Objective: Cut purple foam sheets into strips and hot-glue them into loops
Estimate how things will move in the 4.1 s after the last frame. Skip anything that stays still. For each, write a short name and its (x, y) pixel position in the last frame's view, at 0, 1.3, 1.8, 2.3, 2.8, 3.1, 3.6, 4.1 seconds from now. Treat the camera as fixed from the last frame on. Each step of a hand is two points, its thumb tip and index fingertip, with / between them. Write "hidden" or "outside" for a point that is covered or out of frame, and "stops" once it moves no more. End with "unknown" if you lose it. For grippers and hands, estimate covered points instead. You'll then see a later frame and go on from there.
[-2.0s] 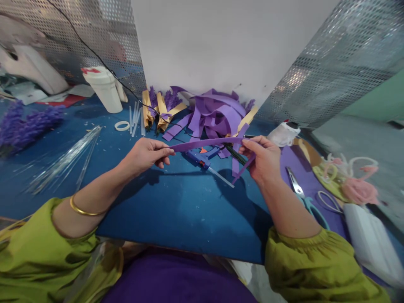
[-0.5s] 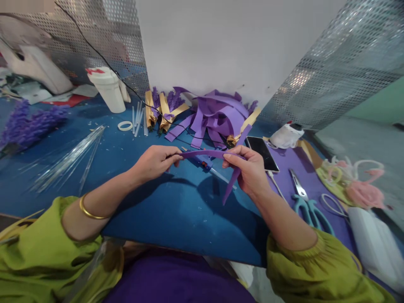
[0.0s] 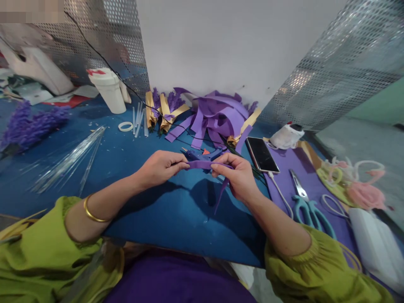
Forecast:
purple foam strip: (202, 165) (193, 173) (175, 173) (175, 172) (175, 173) (175, 173) (175, 172) (172, 172)
blue hot glue gun: (196, 157) (196, 157) (196, 157) (196, 157) (197, 159) (198, 158) (211, 155) (203, 168)
left hand: (188, 164)/(185, 172) (192, 173)/(190, 178) (171, 169)/(173, 167) (170, 167)/(174, 168) (167, 168)/(172, 168) stops
right hand: (210, 165)/(216, 166) (201, 179)/(202, 182) (201, 188)/(196, 188) (199, 189)/(194, 187) (218, 159)/(206, 151) (213, 158)/(204, 155) (206, 163)/(208, 159) (200, 179)/(208, 174)

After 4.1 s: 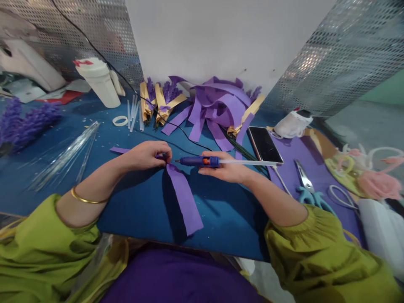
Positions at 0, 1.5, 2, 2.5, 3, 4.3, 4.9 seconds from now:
purple foam strip: (169, 167) (170, 167) (170, 167) (168, 166) (166, 164) (163, 162) (162, 161)
left hand: (164, 163)/(167, 164) (166, 163)/(169, 164) (164, 163)/(166, 165) (163, 161)/(165, 163) (162, 159)/(163, 161) (158, 156)/(160, 157) (158, 155)/(160, 157)
right hand: (197, 173)/(206, 168) (191, 176)/(203, 174) (191, 176)/(204, 174) (191, 177)/(205, 174) (192, 177)/(207, 175) (193, 180)/(207, 177) (195, 182)/(207, 179)

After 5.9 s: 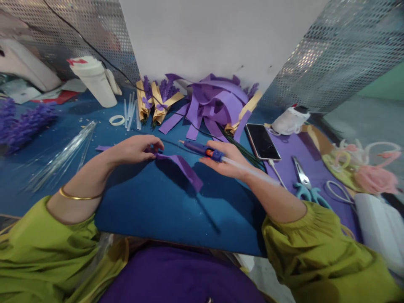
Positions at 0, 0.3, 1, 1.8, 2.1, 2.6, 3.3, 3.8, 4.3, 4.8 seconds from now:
purple foam strip: (159, 157) (160, 157) (163, 153) (171, 150) (174, 153) (173, 152) (178, 156) (179, 158) (176, 162) (178, 167)
blue hot glue gun: (205, 151) (203, 151) (205, 147) (196, 141) stops
left hand: (156, 156)/(161, 151) (159, 158)/(159, 156) (161, 153)/(160, 154) (167, 155)/(170, 155) (168, 156)/(171, 158) (169, 153)/(172, 154) (173, 158)/(175, 159) (177, 160)/(178, 159) (182, 168)/(183, 164) (183, 169)/(185, 170)
right hand: (200, 160)/(210, 158) (211, 156)/(207, 150) (222, 152)/(212, 138) (195, 159)/(196, 152) (197, 153)/(203, 157) (194, 157)/(204, 161) (199, 157)/(206, 162) (198, 160)/(204, 166) (194, 164)/(201, 172) (189, 168)/(198, 174)

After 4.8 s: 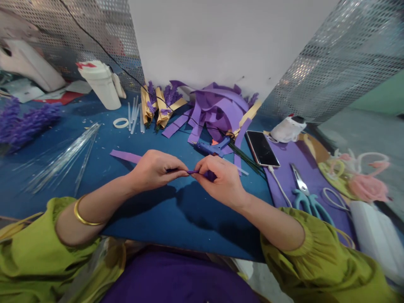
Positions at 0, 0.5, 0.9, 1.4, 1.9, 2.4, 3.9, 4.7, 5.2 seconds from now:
purple foam strip: (183, 171) (180, 171) (179, 171) (170, 170) (177, 167) (186, 165) (196, 153) (205, 142) (193, 142)
left hand: (188, 174)/(190, 175) (189, 167)/(190, 172) (189, 164)/(185, 171) (176, 144)/(173, 153) (186, 156)/(186, 155) (188, 163)/(185, 167) (180, 159)/(173, 163) (172, 154)/(166, 154) (151, 141)/(144, 149)
right hand: (194, 172)/(203, 179) (191, 175)/(200, 180) (192, 174)/(200, 180) (192, 178)/(201, 179) (196, 171)/(205, 174) (198, 167)/(208, 170) (222, 149)/(232, 150) (246, 137)/(257, 137) (233, 149)/(244, 151)

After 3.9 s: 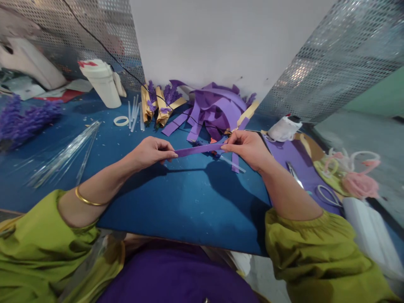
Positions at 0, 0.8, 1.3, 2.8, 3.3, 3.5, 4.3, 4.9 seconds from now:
purple foam strip: (196, 150) (204, 140) (192, 140) (171, 168) stops
blue hot glue gun: (210, 151) (210, 151) (210, 151) (210, 151) (205, 152) (207, 153) (200, 163) (199, 165)
left hand: (180, 156)/(173, 160) (172, 151)/(166, 152) (151, 138)/(144, 146) (170, 167)/(171, 169) (168, 167)/(170, 170) (170, 169)/(170, 169) stops
right hand: (220, 146)/(231, 148) (244, 135)/(254, 135) (231, 147)/(242, 149) (197, 162)/(193, 163) (224, 150)/(212, 145) (221, 154)/(216, 148) (201, 173)/(203, 167) (199, 174)/(204, 173)

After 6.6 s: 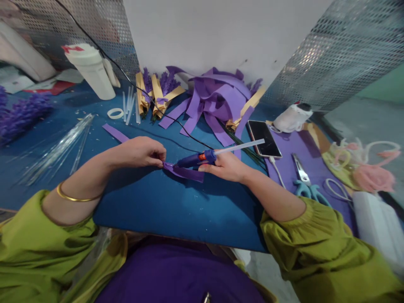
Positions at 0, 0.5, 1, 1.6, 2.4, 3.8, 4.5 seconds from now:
purple foam strip: (165, 165) (161, 164) (157, 164) (156, 163) (154, 162) (166, 161) (174, 147)
blue hot glue gun: (198, 158) (198, 159) (198, 160) (199, 160) (200, 160) (200, 150) (201, 140)
left hand: (164, 164)/(160, 165) (159, 163)/(156, 164) (157, 163)/(153, 164) (154, 162)/(151, 163) (154, 161)/(150, 162) (163, 162)/(163, 163) (170, 150)/(168, 151)

